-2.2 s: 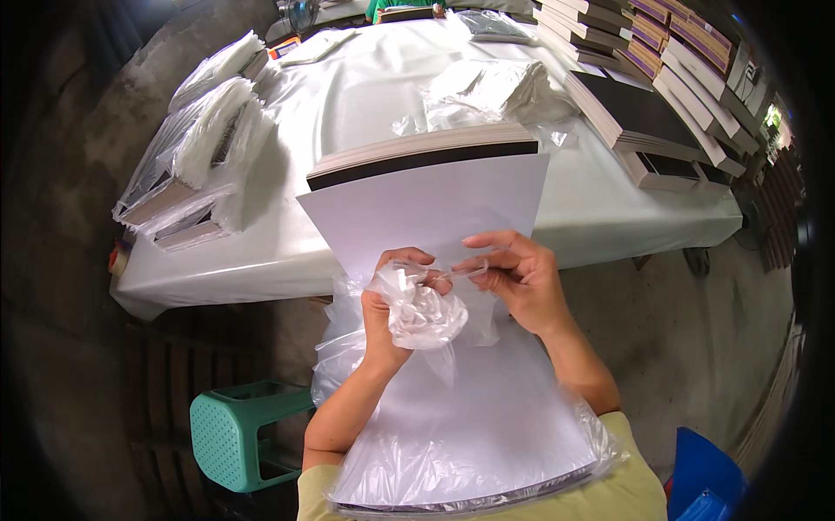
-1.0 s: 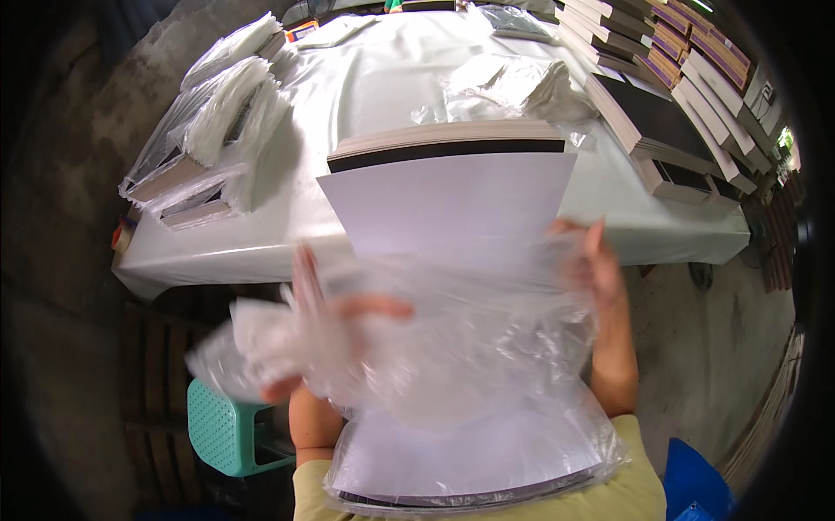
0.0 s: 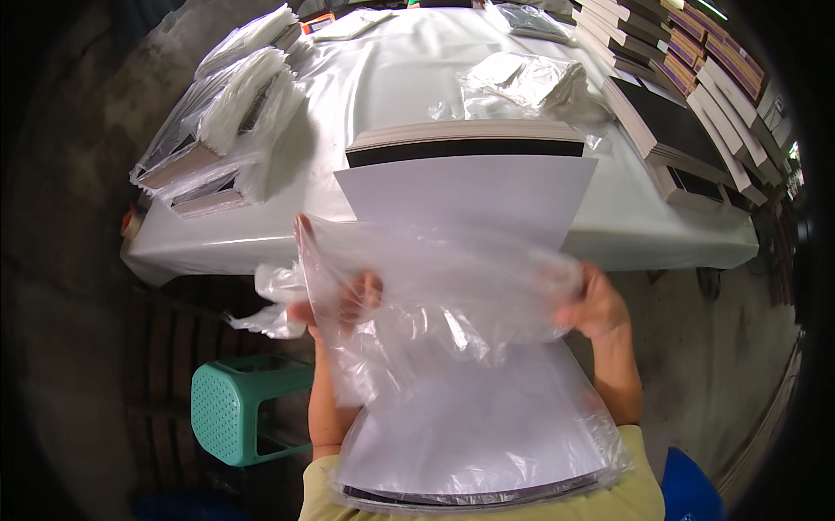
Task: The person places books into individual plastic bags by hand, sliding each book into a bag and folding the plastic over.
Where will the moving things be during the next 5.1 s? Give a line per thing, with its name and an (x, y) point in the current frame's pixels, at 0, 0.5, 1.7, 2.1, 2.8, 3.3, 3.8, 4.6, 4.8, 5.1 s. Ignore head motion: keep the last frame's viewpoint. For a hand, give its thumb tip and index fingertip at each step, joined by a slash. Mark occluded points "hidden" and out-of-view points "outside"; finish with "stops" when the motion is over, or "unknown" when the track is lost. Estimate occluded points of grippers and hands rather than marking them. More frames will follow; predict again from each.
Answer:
bunch of clear plastic bags: (287, 306) (336, 272) (365, 324) (374, 311) (386, 273) (381, 293) (395, 274) (393, 266) (370, 278) (261, 328)
black and white board: (466, 221) (466, 221) (479, 314) (476, 411) (475, 423) stops
clear plastic bag: (437, 300) (468, 245) (479, 314) (475, 411) (475, 426) stops
clear plastic bag: hidden hidden hidden hidden hidden hidden (440, 277) (456, 276) (456, 260) (460, 281)
left hand: (292, 326)/(313, 228) (350, 240)/(328, 212) (391, 306)/(394, 299) (386, 317)/(387, 308) (309, 273)/(408, 217) (466, 284)/(392, 206) (418, 271)/(422, 258) (425, 245)/(426, 247) (338, 234)/(348, 240) (173, 345)/(177, 338)
right hand: (565, 319)/(542, 259) (595, 227)/(594, 189) (556, 306)/(547, 294) (540, 314)/(545, 307) (425, 281)/(426, 271) (426, 286)/(424, 220) (454, 236)/(459, 223) (502, 233)/(504, 181) (531, 212)/(532, 182) (602, 227)/(604, 203)

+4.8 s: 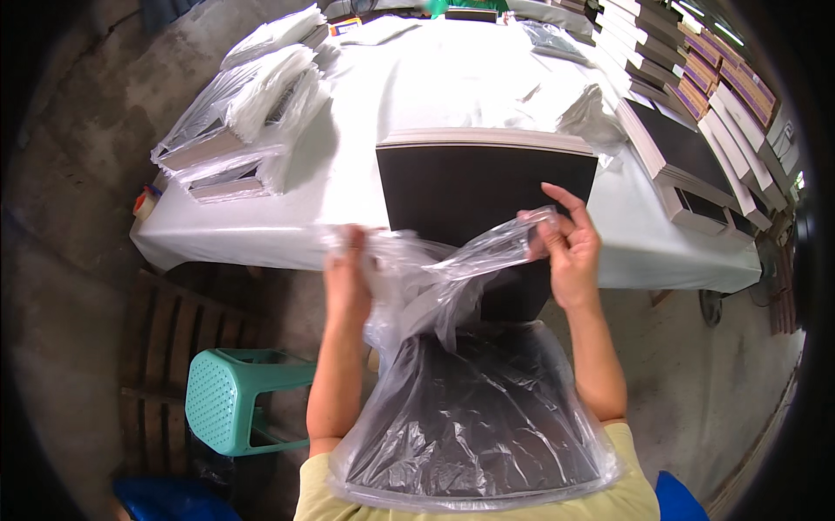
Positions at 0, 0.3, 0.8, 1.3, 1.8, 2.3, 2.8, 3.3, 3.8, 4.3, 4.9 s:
bunch of clear plastic bags: (385, 274) (267, 320) (381, 270) (411, 257) (353, 254) (315, 260) (348, 292) (368, 261) (345, 301) (334, 310) (364, 329)
black and white board: (483, 221) (483, 221) (483, 221) (483, 221) (483, 221) (483, 221) (483, 221) (483, 221) (497, 250) (509, 332) (491, 323)
black and white board: hidden hidden hidden hidden hidden hidden hidden hidden (428, 215) (484, 232) (484, 232)
clear plastic bag: (470, 260) (474, 281) (498, 303) (507, 270) (466, 276) (444, 295) (486, 281) (517, 192) (509, 255) (514, 310) (492, 323)
left hand: (357, 228)/(366, 235) (177, 328)/(182, 321) (524, 291)/(513, 238) (468, 248)/(464, 235) (323, 228)/(349, 207) (363, 305)/(380, 246) (341, 288)/(351, 232) (364, 199)/(363, 150) (349, 252)/(342, 243) (345, 323)/(382, 260) (397, 303)/(409, 283)
right hand: (543, 218)/(545, 191) (608, 238)/(611, 216) (514, 259)/(516, 251) (525, 237)/(524, 243) (538, 362)/(493, 291) (572, 385)/(536, 380) (595, 334)/(571, 248) (606, 210)/(608, 153) (610, 237)/(637, 217) (627, 318)/(632, 293) (608, 302)/(599, 275)

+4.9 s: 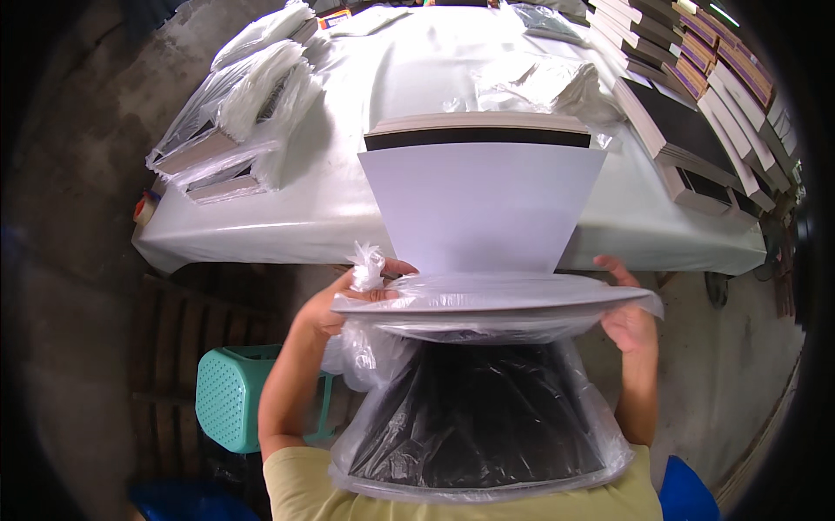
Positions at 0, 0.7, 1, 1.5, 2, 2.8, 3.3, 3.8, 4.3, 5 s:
bunch of clear plastic bags: (365, 319) (391, 307) (391, 305) (349, 313) (402, 275) (413, 257) (423, 254) (414, 249) (420, 247) (371, 250)
black and white board: (489, 310) (480, 384) stops
clear plastic bag: (489, 310) (480, 383) (476, 386) (481, 392) stops
clear plastic bag: hidden hidden hidden hidden hidden (463, 277) (472, 284) (459, 279) (480, 262) (491, 254)
left hand: (396, 292)/(409, 272) (411, 323)/(410, 310) (410, 320)/(412, 310) (302, 270)/(326, 262) (443, 270)/(430, 220) (456, 241)/(450, 229) (470, 250)/(464, 228) (433, 226)/(426, 232) (468, 273)/(462, 232) (366, 203)/(361, 176)
right hand: (611, 286)/(601, 258) (565, 338)/(556, 305) (559, 317)/(557, 292) (561, 306)/(561, 291) (434, 254)/(443, 231) (485, 226)/(485, 213) (479, 241)/(486, 225) (479, 236)/(479, 240) (520, 199)/(502, 202) (510, 225)/(514, 202)

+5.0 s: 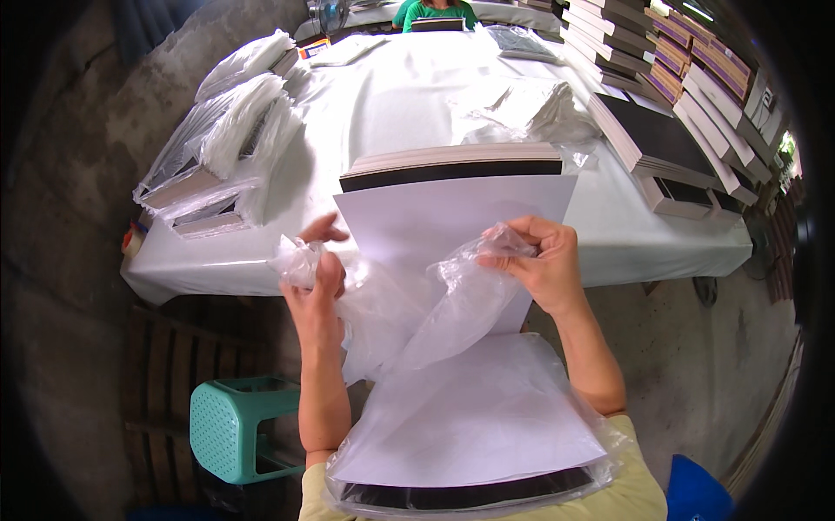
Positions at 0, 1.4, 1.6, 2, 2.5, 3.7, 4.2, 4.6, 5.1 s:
bunch of clear plastic bags: (346, 293) (332, 307) (360, 355) (313, 327) (317, 268) (340, 310) (341, 295) (367, 290) (387, 296)
black and white board: (454, 241) (454, 241) (454, 241) (454, 241) (449, 262) (466, 428) stops
clear plastic bag: (457, 297) (479, 323) (558, 315) (438, 293) (441, 228) (467, 433) stops
clear plastic bag: hidden hidden hidden hidden hidden hidden (404, 318) (430, 325) (436, 310)
left hand: (337, 249)/(332, 219) (282, 324)/(325, 271) (310, 334)/(338, 284) (313, 314)/(301, 261) (312, 241)/(311, 221) (243, 321)/(307, 224) (337, 268)/(343, 258) (385, 286)/(381, 270) (417, 275)/(416, 281)
right hand: (482, 258)/(485, 234) (662, 271)/(617, 220) (648, 284)/(608, 223) (570, 295)/(564, 241) (587, 211)/(579, 183) (433, 334)/(430, 280) (447, 258)/(452, 266) (460, 269)/(497, 263) (495, 247)/(498, 203)

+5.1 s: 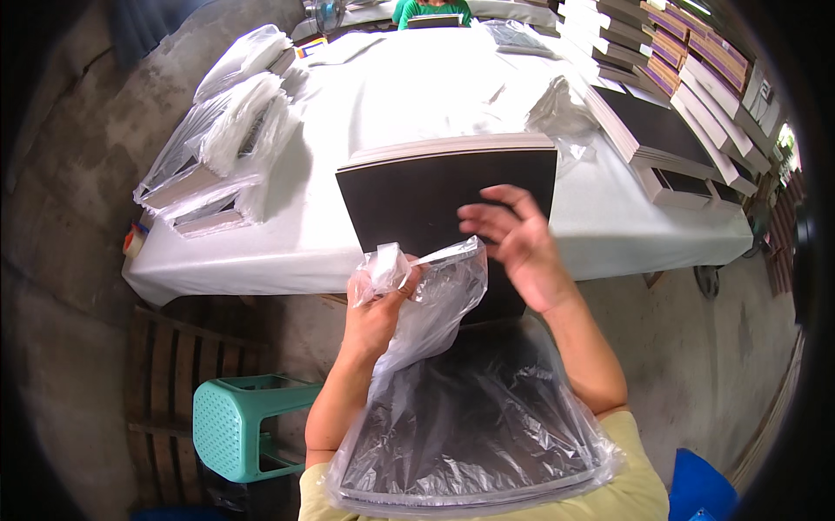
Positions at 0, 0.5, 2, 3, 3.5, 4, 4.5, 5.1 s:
bunch of clear plastic bags: (389, 287) (433, 275) (267, 306) (373, 324) (349, 309) (348, 281) (312, 277) (369, 362)
black and white board: (446, 221) (446, 221) (446, 221) (446, 221) (446, 221) (453, 246) (446, 332) (528, 335)
black and white board: hidden hidden hidden hidden hidden (401, 197) (463, 236) (463, 236)
clear plastic bag: (437, 300) (437, 325) (383, 321) (483, 273) (454, 240) (466, 241) (467, 317) (540, 331)
left hand: (418, 265)/(417, 271) (473, 287)/(462, 248) (302, 315)/(331, 261) (363, 317)/(392, 252) (352, 257)/(337, 215) (343, 256)/(321, 219) (336, 336)/(350, 324) (385, 363)/(388, 360)
right hand: (494, 235)/(497, 193) (456, 263)/(474, 238) (627, 248)/(596, 223) (650, 249)/(587, 188) (554, 240)/(552, 193) (573, 214)/(579, 181) (604, 267)/(615, 248) (571, 306)/(566, 292)

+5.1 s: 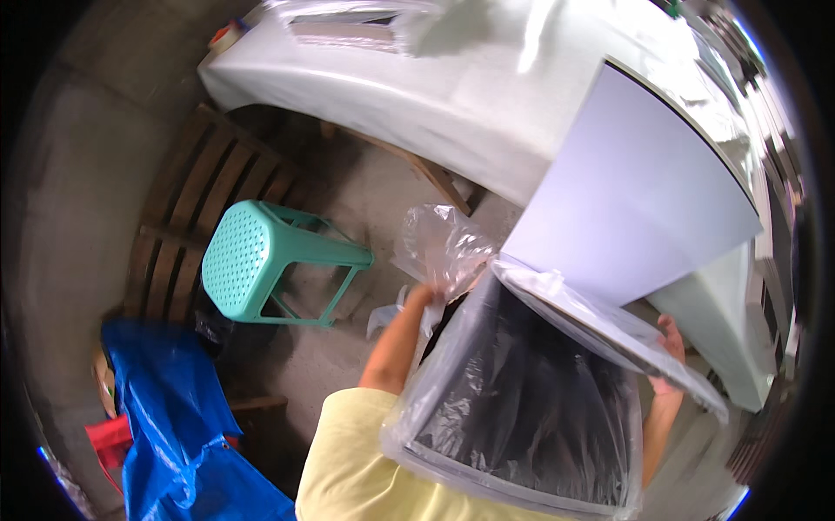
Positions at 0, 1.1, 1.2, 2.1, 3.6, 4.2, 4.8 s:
bunch of clear plastic bags: (437, 254) (451, 223) (476, 242) hidden (641, 252) hidden hidden
black and white board: (607, 332) (548, 381) (539, 386) (497, 327) (620, 407) stops
clear plastic bag: (607, 332) (543, 388) (532, 389) (493, 331) (611, 401) stops
clear plastic bag: hidden hidden hidden hidden hidden (652, 274) (667, 231)
left hand: (454, 265)/(456, 263) (506, 270)/(489, 259) (516, 306)/(507, 289) (487, 227)/(494, 242) (710, 216)/(687, 205) (669, 116)/(661, 154) (624, 179)/(621, 156)
right hand: (659, 339)/(660, 322) (648, 361)/(652, 331) (648, 359)/(653, 330) (586, 305)/(591, 296) (596, 281)/(609, 236) (678, 269)/(695, 242) (733, 271)/(719, 265)

